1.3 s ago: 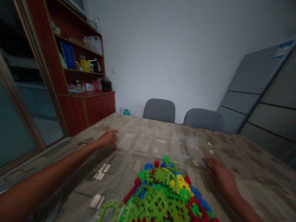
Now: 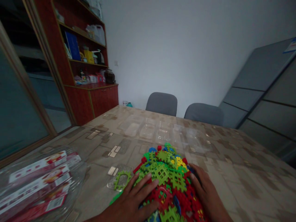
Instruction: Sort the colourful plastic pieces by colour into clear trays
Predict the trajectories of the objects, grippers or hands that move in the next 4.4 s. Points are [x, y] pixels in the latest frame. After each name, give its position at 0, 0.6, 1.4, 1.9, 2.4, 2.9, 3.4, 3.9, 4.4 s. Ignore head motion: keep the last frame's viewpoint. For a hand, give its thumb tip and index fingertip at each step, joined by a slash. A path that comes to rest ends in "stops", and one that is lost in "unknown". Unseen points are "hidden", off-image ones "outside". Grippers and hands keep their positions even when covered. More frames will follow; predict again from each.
pile of colourful plastic pieces: [164, 185] [163, 183] [163, 189] [163, 188] [163, 184] [160, 184] [159, 178] [157, 176] [159, 182]
clear lid with red and white label: [35, 188] [35, 188] [35, 188] [35, 188] [35, 188] [35, 188] [35, 188] [51, 178] [39, 167]
clear lid with red and white label: [68, 162] [68, 162] [68, 162] [68, 162] [68, 162] [68, 162] [68, 162] [76, 158] hidden
left hand: [147, 213]/[161, 204] outside/[161, 208] [141, 172]/[148, 163] [143, 173]/[149, 165] [158, 160]/[160, 148] [156, 157]/[161, 151] outside/[100, 182] [89, 170]/[92, 152] unknown
right hand: [192, 174]/[188, 165] [184, 221]/[176, 202] [195, 183]/[193, 170] [196, 178]/[192, 168] [172, 154]/[170, 150] [170, 153]/[167, 152] [173, 159]/[170, 158] [173, 161]/[170, 157] [180, 154]/[175, 153]

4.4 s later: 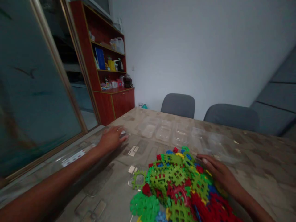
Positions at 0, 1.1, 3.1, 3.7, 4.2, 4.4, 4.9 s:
pile of colourful plastic pieces: [178, 187] [186, 192] [182, 185] stops
right hand: [202, 161]/[196, 159] [221, 182]/[211, 176] [230, 221]/[223, 191] [209, 185]/[195, 181] [202, 174]/[198, 164] [203, 173]/[198, 164] [204, 170]/[201, 170]

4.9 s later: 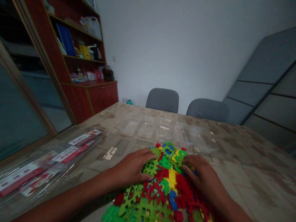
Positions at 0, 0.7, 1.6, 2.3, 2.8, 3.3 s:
pile of colourful plastic pieces: [162, 184] [162, 184] [163, 183] [163, 183] [163, 183] [166, 189]
left hand: [150, 181]/[159, 159] [155, 182]/[163, 160] [152, 187]/[161, 163] [152, 186]/[163, 158] [150, 178]/[160, 152] [154, 204]/[168, 175]
right hand: [185, 166]/[182, 165] [185, 172]/[180, 156] [179, 182]/[175, 161] [178, 181]/[175, 165] [178, 177]/[175, 161] [181, 209]/[174, 185]

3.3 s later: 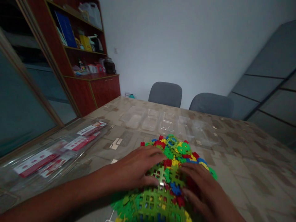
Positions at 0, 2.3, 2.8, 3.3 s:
pile of colourful plastic pieces: [169, 176] [168, 182] [169, 188] [172, 182]
left hand: [158, 188]/[171, 163] outside [140, 196]/[150, 187] [153, 193]/[163, 168]
right hand: [183, 193]/[177, 172] outside unknown

